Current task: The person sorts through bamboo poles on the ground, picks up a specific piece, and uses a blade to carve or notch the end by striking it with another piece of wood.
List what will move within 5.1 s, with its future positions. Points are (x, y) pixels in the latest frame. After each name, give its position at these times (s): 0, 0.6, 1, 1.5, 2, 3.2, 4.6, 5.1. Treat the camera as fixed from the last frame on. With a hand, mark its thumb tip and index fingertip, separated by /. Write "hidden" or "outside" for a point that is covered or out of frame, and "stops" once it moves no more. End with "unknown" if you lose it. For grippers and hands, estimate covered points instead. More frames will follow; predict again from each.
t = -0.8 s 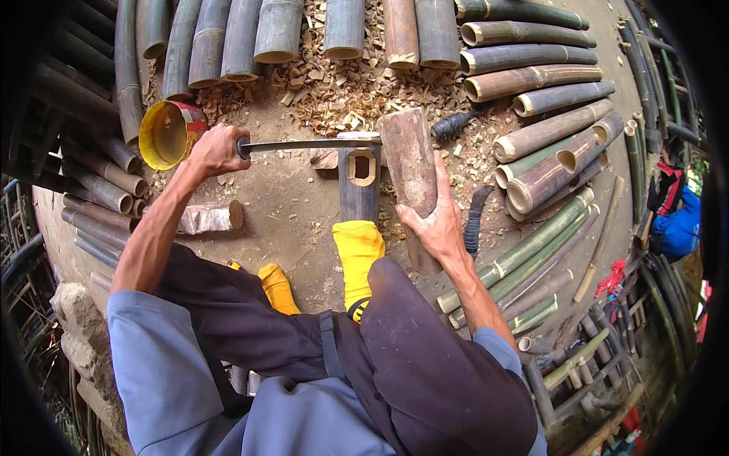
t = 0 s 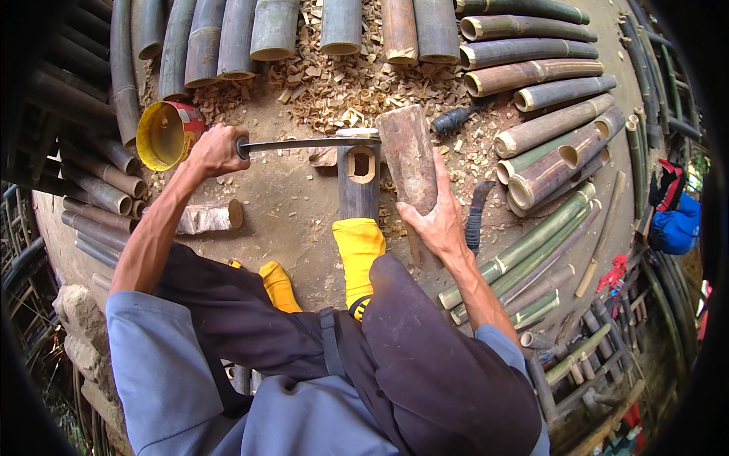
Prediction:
machete with black handle: (302, 142) (302, 146) (302, 143) (302, 146) (303, 148) (325, 158) (302, 170) (312, 147)
wooden log mallet: (410, 174) (411, 169) (412, 121) (387, 127) (373, 152) (437, 238) (363, 199) (473, 175)
left hand: (241, 160)/(238, 150) (240, 161)/(235, 154) (239, 161)/(235, 153) (242, 162)/(239, 154) (242, 164)/(239, 154) (252, 164)/(253, 151) (242, 175)/(246, 164) (250, 174)/(248, 163)
right hand: (403, 207)/(439, 148) (404, 207)/(442, 140) (402, 169)/(453, 81) (376, 171)/(403, 89) (379, 181)/(376, 108) (421, 262)/(449, 238) (397, 225)/(391, 175) (459, 204)/(496, 154)

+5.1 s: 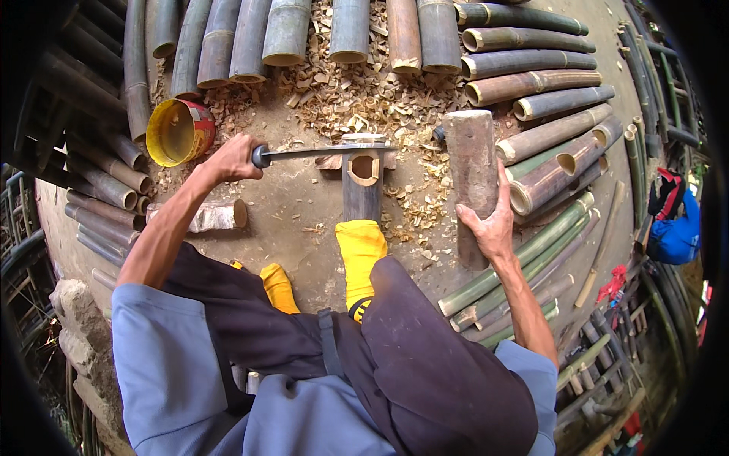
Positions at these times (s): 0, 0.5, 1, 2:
machete with black handle: (319, 150) (319, 152) (318, 159) (311, 178)
wooden log mallet: (474, 180) (427, 192) (433, 217) (359, 238)
right hand: (460, 208)/(497, 160) (419, 224)/(451, 170) (429, 230)/(454, 186) (388, 254)/(384, 220)

